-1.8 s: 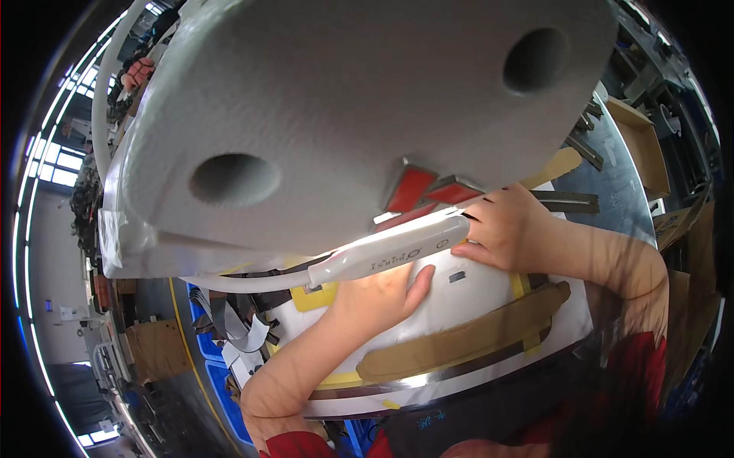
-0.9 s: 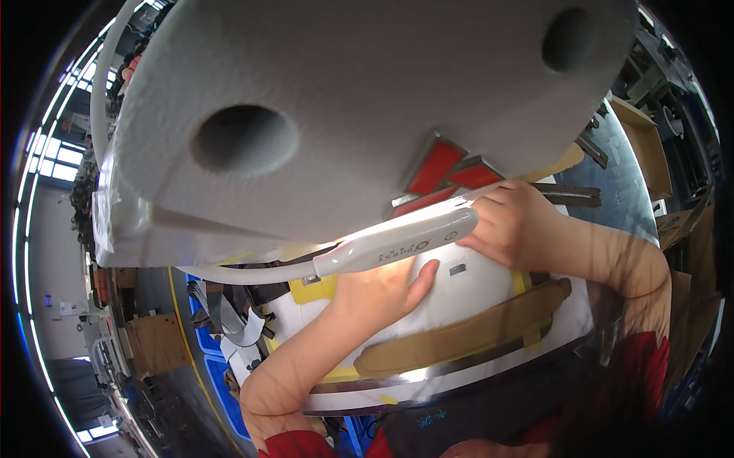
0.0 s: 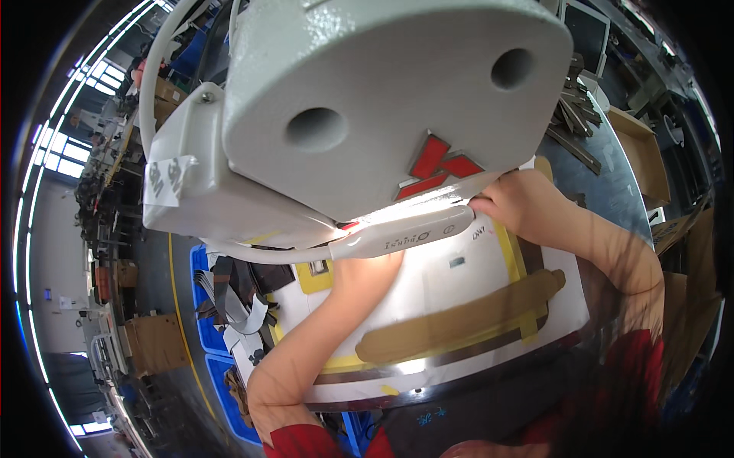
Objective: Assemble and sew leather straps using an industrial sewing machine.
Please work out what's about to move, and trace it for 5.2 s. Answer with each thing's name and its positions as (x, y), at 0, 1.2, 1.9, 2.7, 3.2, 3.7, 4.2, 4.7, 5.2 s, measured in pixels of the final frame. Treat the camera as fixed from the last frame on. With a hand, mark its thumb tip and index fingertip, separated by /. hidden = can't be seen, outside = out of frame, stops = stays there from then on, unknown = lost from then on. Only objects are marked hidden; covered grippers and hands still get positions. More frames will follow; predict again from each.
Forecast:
tan leather strap: (542, 166) (499, 248) (466, 257) (504, 245) (523, 235) (493, 273) (461, 269) (434, 265) (477, 257)
olive zipper strip: hidden (503, 225) (503, 245) (490, 238) (536, 220) hidden hidden hidden hidden
dark strap with gray backing: hidden (586, 167) (604, 177) (598, 164) (593, 173) (522, 246) (501, 255) (453, 241) (475, 226)
left hand: (399, 232)/(398, 223) (450, 267)/(438, 256) (451, 261)/(444, 259) (442, 264)/(435, 260) (461, 260)/(490, 244) (495, 240)/(536, 217) (473, 218)/(467, 207) (443, 208)/(451, 202) (473, 216)/(474, 198)
right hand: (479, 207)/(477, 185) (588, 179)/(604, 193) (481, 261)/(481, 250) (543, 214)/(527, 186) (577, 216)/(573, 205) (598, 195)/(592, 166) (572, 94)/(570, 90) (559, 98)/(558, 97) (591, 69)/(581, 58)

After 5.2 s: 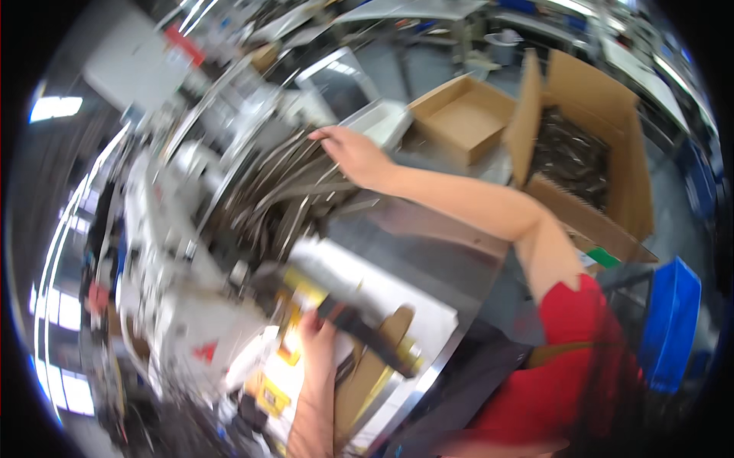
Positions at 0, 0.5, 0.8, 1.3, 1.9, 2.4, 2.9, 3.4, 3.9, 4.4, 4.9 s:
tan leather strap: (353, 338) (376, 312) (368, 315) (367, 323) (368, 326) (370, 329) (359, 327) stops
dark strap with gray backing: (344, 317) (345, 267) (350, 278) (334, 280) (334, 282) (333, 283) (327, 281) (320, 290) (324, 282) stops
green thread snips: hidden (351, 294) (346, 266) (344, 297) (343, 301) (348, 302) (344, 292) (343, 295) (345, 285) (343, 297) (343, 297)
left hand: (335, 313)/(330, 301) (345, 305)/(345, 302) (342, 306)/(345, 305) (342, 310)/(339, 303) (344, 310)/(344, 308) stops
right hand: (323, 143)/(317, 138) (367, 290)/(351, 284) (352, 274)/(346, 258) (357, 306)/(352, 287) (355, 308)/(355, 291) (349, 310)/(359, 298) (352, 300)/(354, 283) (353, 304)/(352, 287) (347, 294)/(354, 283) (352, 304)/(353, 287) (354, 304)/(354, 287)

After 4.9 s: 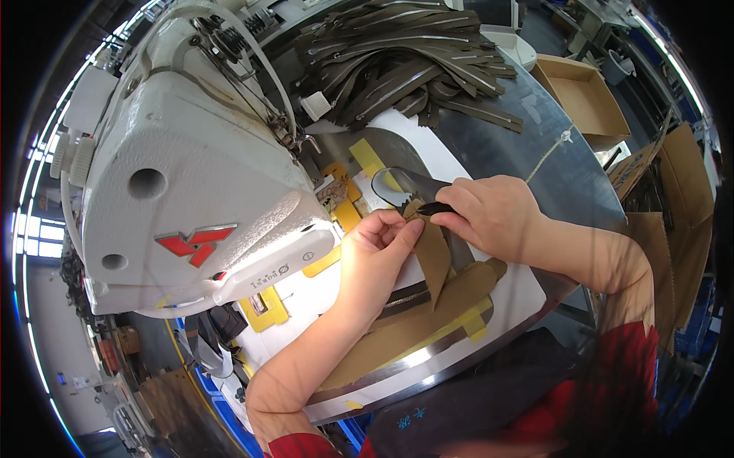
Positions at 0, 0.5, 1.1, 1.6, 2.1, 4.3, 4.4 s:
tan leather strap: (434, 258) (435, 262) (431, 259) (433, 261) (431, 237) (624, 306) (625, 328)
olive zipper strip: (407, 298) (406, 303) (407, 298) (408, 302) (407, 296) (343, 341) (343, 341)
dark strap with gray backing: (411, 181) (398, 193) (413, 179) (402, 186) (381, 183) (434, 252) (434, 252)
green thread snips: (437, 208) (433, 209) (441, 206) (443, 209) (475, 149) stops
left hand: (417, 219)/(412, 223) (414, 220)/(414, 225) (416, 221)/(419, 218) (415, 219)/(416, 224) (410, 210)/(415, 209) (445, 318)/(453, 269) (536, 341)/(547, 298)
right hand: (437, 222)/(449, 201) (432, 213)/(433, 215) (439, 221)/(449, 199) (433, 218)/(438, 206) (426, 244)/(429, 215) (666, 266)/(603, 270) (644, 338)/(576, 335)

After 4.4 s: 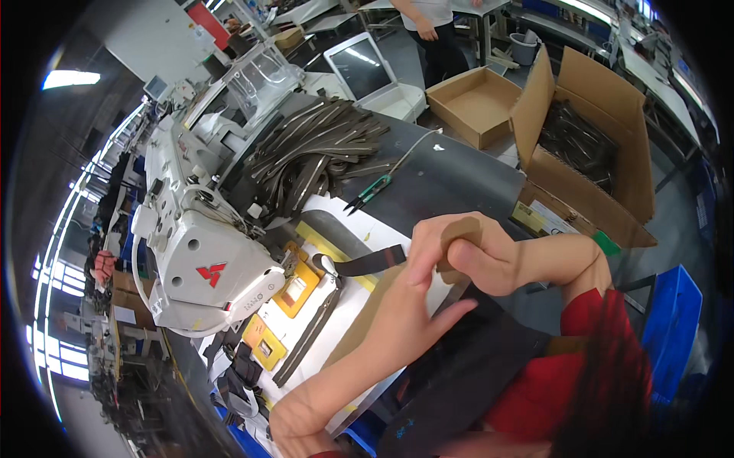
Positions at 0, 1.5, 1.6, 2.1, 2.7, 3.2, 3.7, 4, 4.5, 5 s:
olive zipper strip: (310, 334) (310, 334) (310, 334) (306, 338) (309, 352) (293, 351) (275, 349) (275, 349) (315, 317) (336, 304)
dark strap with gray backing: (356, 267) (356, 267) (356, 267) (341, 263) (395, 307) (429, 283) (329, 271) (323, 320) (170, 395) hidden
left hand: (461, 300)/(451, 264) (373, 356)/(373, 337) (331, 326)/(323, 309) (350, 306)/(336, 291) (351, 326)/(346, 324) (367, 405)/(358, 405) (353, 303)/(319, 267) (327, 318)/(313, 292) (167, 407)/(157, 395) (290, 392)/(276, 373)
right hand: (467, 232)/(425, 263) (490, 267)/(488, 264) (493, 265)/(490, 260) (392, 277)/(371, 281) (383, 292)/(382, 285) (433, 259)/(432, 248) (352, 267)/(333, 273) (338, 314)/(326, 324) (357, 289)/(341, 284) (359, 253)/(356, 249)

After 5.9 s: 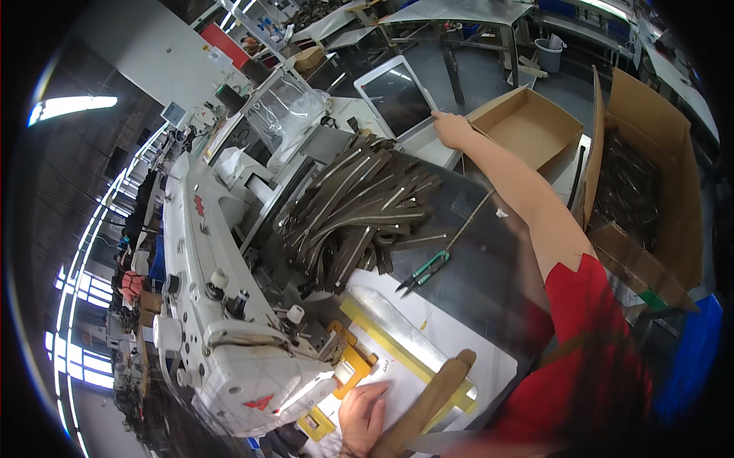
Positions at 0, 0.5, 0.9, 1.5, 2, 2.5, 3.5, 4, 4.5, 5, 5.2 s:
tan leather strap: (424, 406) (424, 406) (424, 406) (424, 406) (424, 406) (424, 406) (424, 406) (406, 398) (399, 362) (372, 331) (377, 344)
left hand: (386, 399)/(384, 387) (381, 396)/(376, 389) (379, 398)/(376, 390) (384, 398)/(379, 389) (385, 397)/(380, 388) (390, 392)/(389, 384) (402, 399)/(401, 392) (404, 412)/(406, 395) (388, 382)/(386, 381) (394, 389)/(373, 366) (398, 390)/(373, 365)
right hand: (437, 127)/(435, 125) (439, 134)/(436, 129) (440, 135)/(437, 131) (442, 136)/(439, 132) (443, 134)/(440, 130) (400, 119)/(405, 116) (456, 387)/(450, 387) (430, 374)/(421, 369) (409, 338)/(394, 326) (373, 340)/(379, 330) (371, 336)/(375, 323)

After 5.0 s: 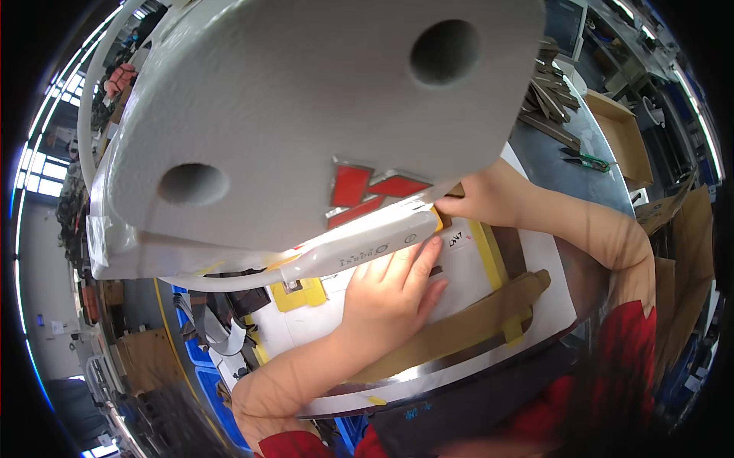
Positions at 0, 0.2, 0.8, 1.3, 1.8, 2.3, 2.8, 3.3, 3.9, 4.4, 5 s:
tan leather strap: (452, 192) (444, 212) (441, 213) (455, 194) (471, 188) (471, 188) (471, 188) (471, 188) hidden hidden hidden
olive zipper strip: hidden hidden hidden hidden hidden (515, 59) (505, 240) (494, 244) (536, 184) (534, 184) (521, 187)
left hand: (434, 282)/(438, 237) (432, 284)/(430, 236) (437, 281)/(422, 233) (435, 278)/(409, 227) (430, 272)/(408, 229) (431, 268)/(412, 231) (446, 284)/(441, 266) (422, 263)/(433, 243) (416, 262)/(405, 234) (416, 259)/(404, 250) (415, 259)/(405, 252)
right hand: (439, 205)/(447, 196) (438, 198)/(447, 186) (434, 198)/(444, 186) (471, 173)/(486, 154) (443, 118)/(444, 116) (506, 51)/(507, 45) (530, 232)/(533, 224) (458, 266)/(462, 257) (452, 216)/(445, 206) (456, 209)/(452, 202) (452, 242)/(440, 219)

